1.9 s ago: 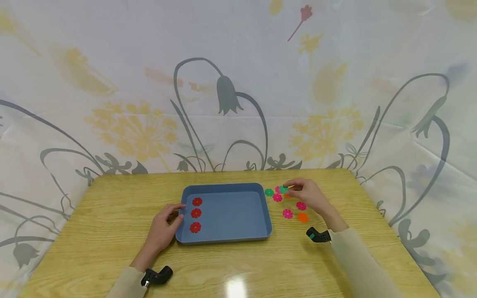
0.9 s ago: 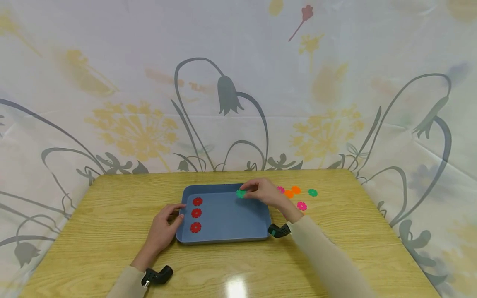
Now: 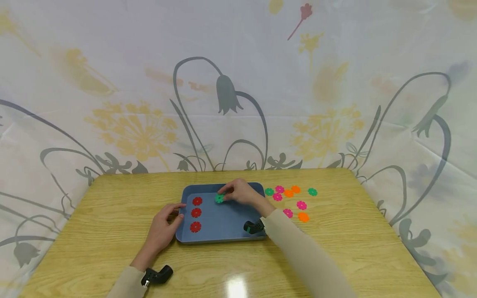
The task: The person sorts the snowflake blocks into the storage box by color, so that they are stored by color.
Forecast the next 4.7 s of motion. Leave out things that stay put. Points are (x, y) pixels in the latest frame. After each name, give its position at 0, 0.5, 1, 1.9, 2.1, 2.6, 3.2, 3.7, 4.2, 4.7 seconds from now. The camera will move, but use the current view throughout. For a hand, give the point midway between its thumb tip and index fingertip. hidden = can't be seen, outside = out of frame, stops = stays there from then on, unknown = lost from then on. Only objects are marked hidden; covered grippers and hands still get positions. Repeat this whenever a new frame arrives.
right hand: (223, 196) (218, 198) (216, 198) (217, 198) (219, 196) (233, 186) (261, 182) (268, 190) stops

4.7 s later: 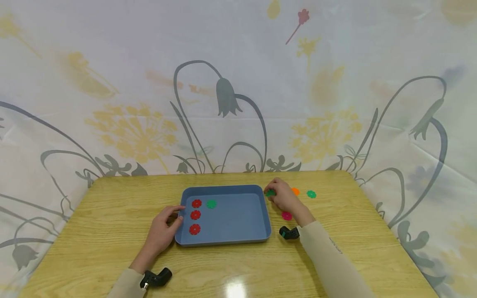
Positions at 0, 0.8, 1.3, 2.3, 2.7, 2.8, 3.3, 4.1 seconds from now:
green snowflake block: (271, 193) (272, 193) (273, 187) (247, 186) (234, 188) (230, 191) (220, 202) (213, 212)
right hand: (268, 195) (269, 194) (271, 187) (249, 189) (237, 193) (234, 195) (224, 204) (215, 213)

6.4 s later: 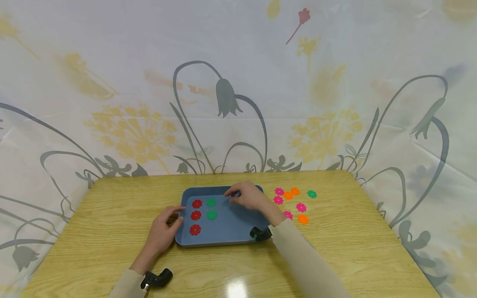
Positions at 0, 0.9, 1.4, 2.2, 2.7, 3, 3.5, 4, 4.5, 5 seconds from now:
green snowflake block: (312, 194) (312, 194) (312, 194) (312, 194) (311, 195) (311, 195) (314, 195) (315, 192) (304, 186) (278, 186)
right hand: (229, 198) (299, 188) (315, 191) (314, 193) (314, 193) (311, 194) (314, 193) (317, 188) (305, 185) (279, 186)

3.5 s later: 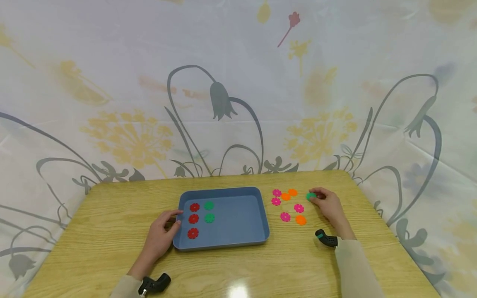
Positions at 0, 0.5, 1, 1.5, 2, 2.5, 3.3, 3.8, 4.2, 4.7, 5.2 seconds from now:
green snowflake block: (311, 195) (312, 193) (301, 187) (275, 187) (245, 194) (229, 203) (217, 224) (213, 229) (212, 230) stops
right hand: (311, 193) (314, 188) (302, 185) (276, 187) (248, 194) (232, 201) (221, 223) (216, 228) (213, 228) stops

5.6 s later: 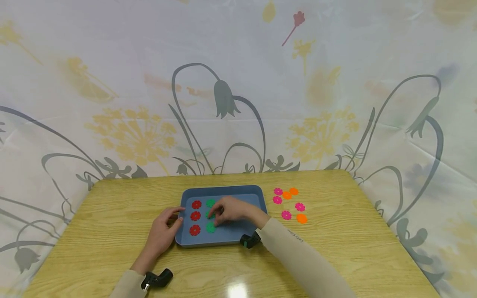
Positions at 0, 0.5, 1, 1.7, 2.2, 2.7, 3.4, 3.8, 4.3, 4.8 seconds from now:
right hand: (214, 220) (229, 205) (263, 189) (301, 201) (303, 213) (303, 215) (301, 218) (304, 219) (304, 212) (301, 205)

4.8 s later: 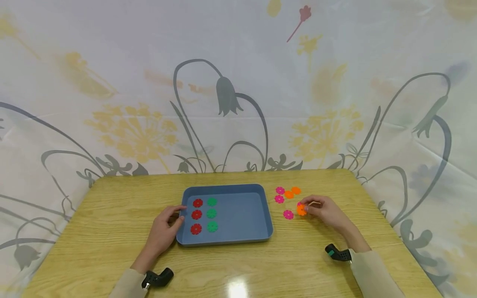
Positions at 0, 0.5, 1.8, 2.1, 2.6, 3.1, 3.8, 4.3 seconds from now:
orange snowflake block: (302, 210) (293, 202) (249, 194) (240, 194) (231, 196) (228, 197) (226, 200) (226, 200)
right hand: (303, 205) (295, 199) (252, 192) (243, 192) (235, 193) (232, 195) (231, 198) (231, 198)

